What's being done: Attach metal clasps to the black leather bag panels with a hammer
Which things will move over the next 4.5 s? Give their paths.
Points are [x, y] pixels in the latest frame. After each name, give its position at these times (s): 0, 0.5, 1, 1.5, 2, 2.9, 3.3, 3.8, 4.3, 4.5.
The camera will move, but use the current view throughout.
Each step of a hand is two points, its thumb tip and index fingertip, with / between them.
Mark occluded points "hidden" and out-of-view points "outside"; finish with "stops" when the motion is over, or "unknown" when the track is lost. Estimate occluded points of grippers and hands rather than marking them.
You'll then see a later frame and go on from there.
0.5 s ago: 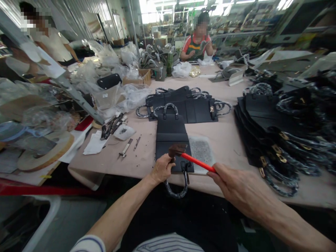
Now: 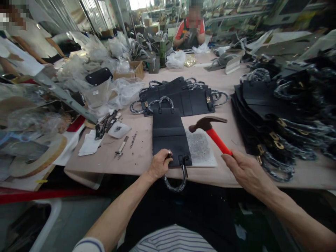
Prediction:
claw hammer with red and black handle: [225, 150] [232, 163] stops
dark metal punch tool: [170, 154] [169, 155] [163, 155] [162, 155] [165, 157] [165, 156] [165, 157] [167, 158] [170, 155] [170, 155]
right hand: [222, 157]/[230, 167] [205, 157]/[205, 148] [183, 158]/[178, 151] stops

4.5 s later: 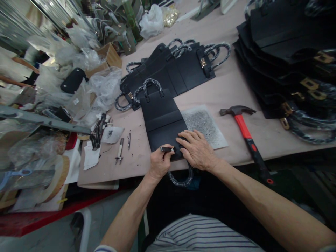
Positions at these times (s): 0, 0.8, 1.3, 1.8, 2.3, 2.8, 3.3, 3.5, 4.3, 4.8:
dark metal punch tool: [167, 149] [158, 147] [161, 149] [164, 150] [164, 149] [159, 151] [159, 152] [160, 152] [163, 152] [165, 153]
left hand: [171, 151]/[173, 148] [165, 148]/[165, 146] [167, 150]/[169, 148] [169, 151]/[171, 149] [170, 150]/[172, 149] [166, 152]/[166, 150] [165, 154]/[166, 151] [166, 154]/[166, 152] [169, 155]/[172, 153] [171, 155]/[173, 153]
right hand: [182, 149]/[175, 140] [183, 152]/[180, 148] [183, 153]/[179, 151] [183, 153]/[179, 150] [183, 153]/[178, 150] [179, 150]/[178, 150] [174, 152]/[181, 149] [174, 151]/[180, 149] [177, 148]/[182, 148] [177, 147]/[182, 148]

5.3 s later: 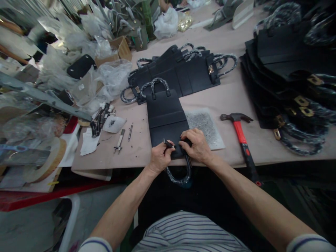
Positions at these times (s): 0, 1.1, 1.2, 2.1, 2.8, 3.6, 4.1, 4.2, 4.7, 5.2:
claw hammer with red and black handle: [243, 141] [242, 142] [242, 142] [243, 143] [212, 148] [212, 153] [234, 131] [234, 134] stops
dark metal punch tool: [169, 144] [171, 144] [172, 144] [173, 143] [173, 144] [175, 146] [173, 143] [173, 144] [149, 133] [145, 138]
left hand: [172, 147]/[174, 146] [174, 148]/[175, 146] [173, 148]/[176, 145] [174, 148]/[176, 145] [173, 148]/[176, 146] [173, 148]/[176, 147] [175, 148]/[176, 145] [176, 148]/[177, 144] [155, 133]/[155, 134] [151, 139]/[149, 136]
right hand: [180, 143]/[183, 142] [231, 141]/[238, 133] [232, 140]/[238, 132] [238, 141]/[242, 138] [210, 153]/[220, 161] [209, 158]/[220, 166] [231, 131]/[230, 137] [223, 131]/[222, 129] [181, 150]/[178, 137] [181, 150]/[178, 137]

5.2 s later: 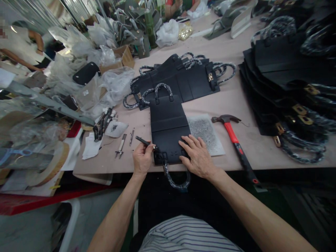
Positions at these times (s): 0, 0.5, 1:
dark metal punch tool: [145, 143] [141, 146] [141, 148]
left hand: [151, 144]/[150, 141] [137, 147]/[139, 148] [136, 138]/[131, 137]

